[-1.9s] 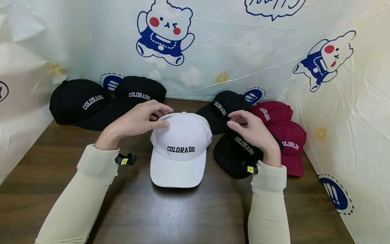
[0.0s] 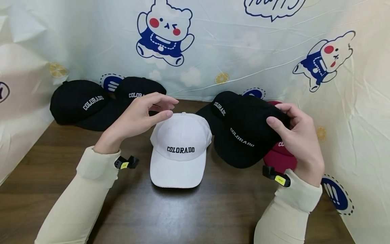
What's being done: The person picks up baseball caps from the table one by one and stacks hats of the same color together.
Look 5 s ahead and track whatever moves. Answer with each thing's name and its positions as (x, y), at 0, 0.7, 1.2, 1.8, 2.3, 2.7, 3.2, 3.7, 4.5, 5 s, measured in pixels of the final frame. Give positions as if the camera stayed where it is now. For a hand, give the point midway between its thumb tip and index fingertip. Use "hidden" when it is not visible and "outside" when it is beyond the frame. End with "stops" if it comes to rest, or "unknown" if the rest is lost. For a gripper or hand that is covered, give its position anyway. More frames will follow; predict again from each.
black COLORADO baseball cap: (248, 131) (199, 153) (186, 159) (176, 155) (148, 144) (124, 140) (113, 142) (110, 149) stops
left hand: (168, 108) (173, 115) (169, 133) (156, 126) (121, 114) (96, 109) (88, 113) (91, 120) (96, 120) (93, 107)
right hand: (265, 114) (218, 128) (198, 130) (196, 130) (174, 121) (151, 119) (136, 125) (129, 136) (132, 137) (149, 120)

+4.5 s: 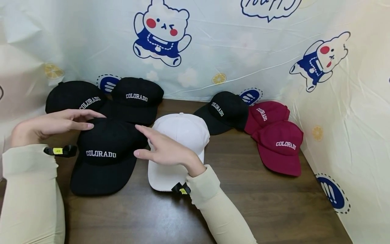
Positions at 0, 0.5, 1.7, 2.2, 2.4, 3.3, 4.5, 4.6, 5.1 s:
black COLORADO baseball cap: (136, 100) (136, 100) (136, 100) (140, 100) (140, 100) (138, 92) hidden (111, 81) (111, 109)
left hand: (92, 121) (90, 107) (123, 75) (124, 81) (124, 83) (122, 79) (100, 72) (98, 75) (92, 93)
right hand: (129, 138) (146, 121) (191, 107) (191, 108) (191, 108) (193, 102) (145, 79) (140, 86) (137, 103)

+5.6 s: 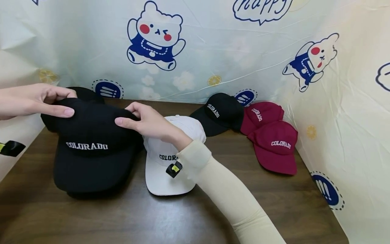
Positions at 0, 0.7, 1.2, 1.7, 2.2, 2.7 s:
black COLORADO baseball cap: (94, 142) (95, 161) stops
left hand: (67, 113) (71, 133) (80, 133) (83, 130) (81, 130) (81, 126)
right hand: (114, 120) (111, 133) (114, 135) (114, 134) (114, 134) (114, 131)

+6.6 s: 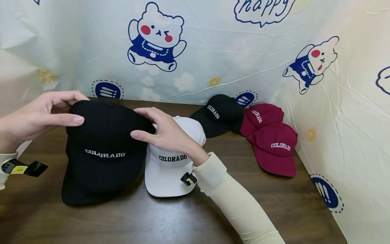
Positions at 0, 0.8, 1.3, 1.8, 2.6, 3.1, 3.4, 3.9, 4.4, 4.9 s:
black COLORADO baseball cap: (107, 144) (85, 155) (88, 163) (92, 165) (90, 163) (89, 161) (75, 152) stops
left hand: (79, 115) (63, 116) (69, 128) (75, 131) (74, 127) (69, 125) (71, 107) (113, 93) (155, 101) (168, 108)
right hand: (127, 122) (106, 131) (105, 136) (109, 139) (108, 137) (110, 139) (133, 124) (205, 104) (235, 102) (240, 108)

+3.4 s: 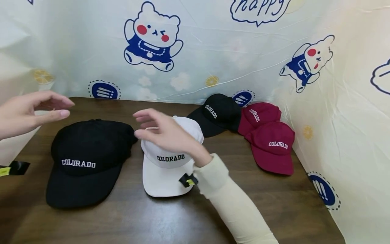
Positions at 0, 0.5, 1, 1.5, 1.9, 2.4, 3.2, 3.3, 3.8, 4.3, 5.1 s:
black COLORADO baseball cap: (216, 115) (216, 115) (216, 115) (216, 115) (214, 114) (217, 117) (226, 116) (227, 113) (221, 106) (181, 133) (171, 157)
left hand: (67, 108) (110, 94) (152, 101) (165, 108) (171, 113) (171, 114) (170, 112) (169, 111) (161, 103) (161, 101) (154, 127)
right hand: (130, 124) (202, 103) (232, 102) (237, 107) (237, 110) (231, 113) (237, 106) (240, 104) (250, 96) (222, 110) (196, 128)

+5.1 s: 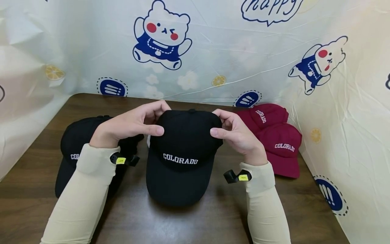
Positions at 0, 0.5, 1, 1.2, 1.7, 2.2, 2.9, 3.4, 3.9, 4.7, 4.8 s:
black COLORADO baseball cap: (182, 155) (174, 148) (152, 146) (139, 148) (106, 149) (89, 153) (85, 160) (87, 160) (86, 159) (82, 156) (82, 156)
left hand: (161, 125) (154, 118) (127, 115) (113, 116) (79, 112) (60, 117) (63, 127) (66, 127) (65, 127) (56, 124) unknown
right hand: (204, 128) (195, 123) (176, 119) (165, 122) (133, 120) (109, 123) (103, 128) (106, 130) stops

